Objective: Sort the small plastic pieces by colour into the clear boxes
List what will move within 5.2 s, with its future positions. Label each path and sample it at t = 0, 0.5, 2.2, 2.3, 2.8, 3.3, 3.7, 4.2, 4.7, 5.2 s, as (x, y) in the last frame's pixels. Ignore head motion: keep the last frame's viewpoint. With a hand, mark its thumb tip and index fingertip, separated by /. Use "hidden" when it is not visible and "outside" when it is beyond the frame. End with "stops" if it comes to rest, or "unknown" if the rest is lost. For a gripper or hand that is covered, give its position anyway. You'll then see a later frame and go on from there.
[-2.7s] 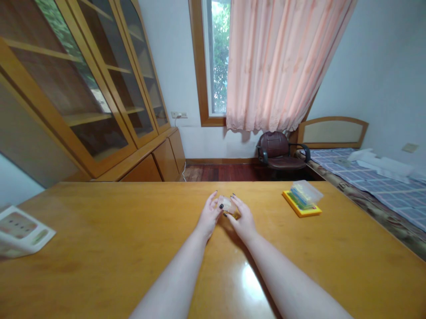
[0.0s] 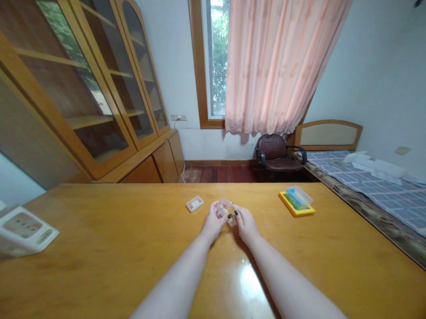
small clear box with white contents: (194, 204) (194, 204) (194, 204) (194, 204) (191, 204) (178, 206) (177, 206) (177, 206) (177, 206) (178, 201)
clear plastic box for yellow pieces: (227, 211) (228, 210) (224, 211) (224, 211) (229, 205) (228, 206) (211, 202) (202, 201) stops
clear plastic box for blue pieces: (300, 195) (300, 195) (300, 195) (300, 195) (300, 195) (300, 195) (300, 195) (300, 195) (297, 195) (275, 201)
left hand: (230, 215)/(221, 203) (230, 221)/(225, 202) (225, 213)/(222, 201) (224, 213)/(222, 202) (211, 207)/(206, 198) (208, 208)/(203, 196) (210, 209)/(206, 197) (201, 208)/(194, 199) (202, 206)/(202, 197) (185, 212)/(181, 200)
right hand: (236, 213)/(229, 206) (239, 212)/(234, 209) (230, 219)/(229, 210) (230, 219)/(229, 210) (237, 214)/(234, 203) (238, 216)/(232, 205) (235, 215)/(233, 204) (254, 205)/(254, 195) (293, 198)/(298, 188) (274, 206)/(275, 195)

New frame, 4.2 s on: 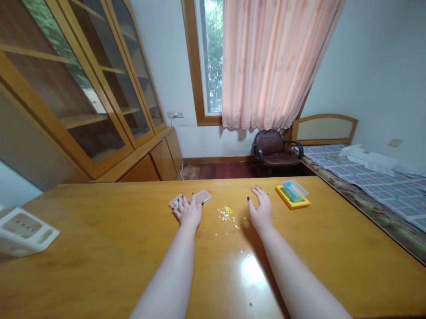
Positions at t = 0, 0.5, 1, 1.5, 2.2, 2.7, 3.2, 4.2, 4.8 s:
clear plastic box for blue pieces: (295, 188) (293, 188) (272, 195) (227, 213) (226, 212) (224, 212) (226, 210) (227, 216) (219, 208)
left hand: (200, 204)/(193, 196) (201, 202)/(201, 194) (185, 208)/(180, 197) (223, 211)/(219, 201) (227, 213)/(221, 205) (226, 212)/(220, 203) (226, 215)/(217, 199) (223, 227)/(228, 209) (220, 212)/(211, 200)
right hand: (251, 200)/(251, 190) (289, 192)/(294, 182) (271, 200)/(271, 189) (229, 220)/(225, 206) (230, 217)/(225, 208) (230, 215)/(225, 209) (238, 209)/(232, 205) (239, 211)/(234, 207) (224, 216)/(222, 203)

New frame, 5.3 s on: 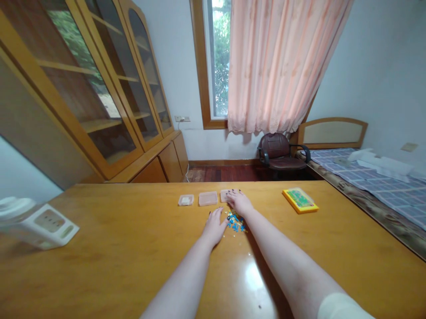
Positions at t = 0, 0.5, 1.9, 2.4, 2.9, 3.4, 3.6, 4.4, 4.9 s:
clear plastic box for green pieces: (300, 198) (298, 195) (229, 214) (229, 215) (232, 214) (233, 216) (232, 215) (229, 213) (252, 196)
right hand: (230, 201)/(226, 196) (286, 198)/(290, 190) (236, 220)/(229, 209) (235, 221)/(229, 210) (239, 215)/(233, 207) (244, 212)/(238, 208) (244, 213)/(238, 209) (232, 223)/(230, 210) (256, 200)/(251, 194)

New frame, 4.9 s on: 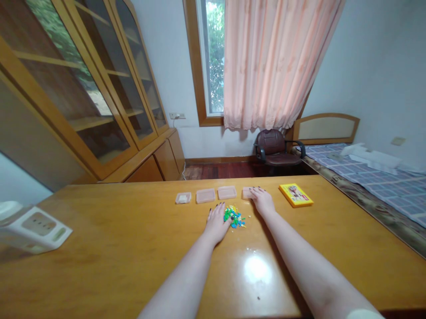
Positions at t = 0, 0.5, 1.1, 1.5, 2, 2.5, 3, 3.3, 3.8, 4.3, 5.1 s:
yellow plastic case with picture label: (296, 195) (296, 195) (289, 194) (234, 201) (230, 198) (241, 196) (244, 198) (243, 197) (236, 198) (275, 190) (279, 193)
left hand: (230, 218)/(225, 205) (235, 225)/(233, 208) (245, 226)/(246, 212) (234, 210)/(234, 199) (227, 202)/(226, 195) (228, 211)/(227, 197) (226, 213)/(231, 198) (222, 210)/(226, 196) (235, 213)/(236, 200) (227, 211)/(222, 200) (238, 216)/(235, 202)
right hand: (253, 196)/(249, 190) (274, 192)/(285, 183) (286, 200)/(292, 191) (237, 212)/(236, 194) (238, 206)/(236, 194) (254, 205)/(249, 202) (255, 206)/(251, 204) (255, 205)/(251, 202) (237, 217)/(236, 202) (282, 198)/(278, 189) (241, 226)/(242, 205)

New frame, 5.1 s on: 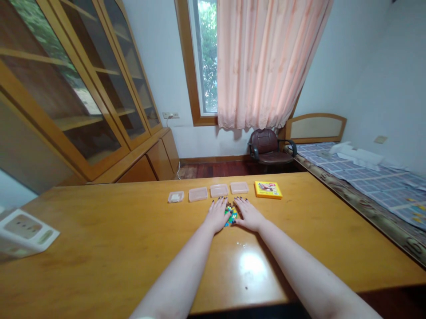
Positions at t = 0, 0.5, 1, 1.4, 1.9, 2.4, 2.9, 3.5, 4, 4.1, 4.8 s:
clear plastic box for blue pieces: (220, 190) (220, 190) (220, 190) (220, 190) (220, 190) (220, 190) (220, 190) (210, 190) stops
clear plastic box for green pieces: (240, 187) (240, 187) (240, 187) (240, 187) (240, 187) (240, 187) (240, 187) (228, 188) stops
yellow plastic case with picture label: (268, 190) (268, 190) (268, 190) (268, 190) (268, 190) (268, 190) (268, 188) (250, 187) stops
left hand: (230, 213)/(228, 200) (230, 211)/(230, 201) (228, 209)/(228, 200) (228, 211)/(230, 204) (226, 220)/(226, 208) (224, 219)/(225, 206) (189, 204)/(179, 196) (186, 205)/(180, 195) (188, 206)/(182, 194) (187, 206)/(180, 195) (183, 205)/(182, 196)
right hand: (232, 223)/(233, 202) (225, 227)/(226, 201) (233, 214)/(231, 203) (224, 228)/(226, 205) (227, 218)/(223, 208) (230, 217)/(230, 208) (260, 197)/(265, 189) (249, 201)/(250, 192) (249, 201)/(248, 194) (249, 201)/(248, 197) (248, 201)/(249, 193)

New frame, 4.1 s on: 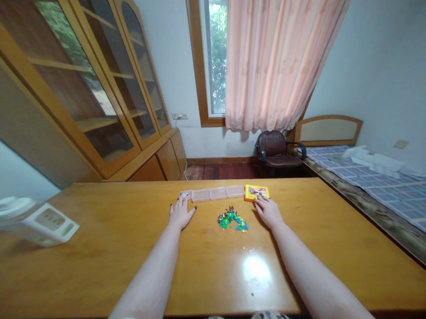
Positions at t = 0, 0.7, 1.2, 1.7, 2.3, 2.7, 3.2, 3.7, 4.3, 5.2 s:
pile of small coloured plastic pieces: (232, 220) (232, 220) (232, 220) (244, 222) (242, 223) (235, 223) (236, 227) (237, 230) (233, 227) (227, 221)
left hand: (194, 207)/(188, 196) (191, 206)/(189, 197) (200, 211)/(201, 201) (251, 229)/(248, 213) (241, 217)/(241, 217) (227, 217)/(228, 210) (236, 218)/(237, 213) (237, 218)/(235, 221) (238, 232)/(231, 211) (226, 208)/(227, 203)
right hand: (256, 205)/(255, 201) (255, 205)/(255, 197) (247, 217)/(248, 202) (256, 213)/(253, 204) (249, 201)/(240, 202) (246, 211)/(241, 209) (247, 205)/(240, 203) (252, 207)/(249, 207) (242, 211)/(239, 208) (227, 228)/(226, 209)

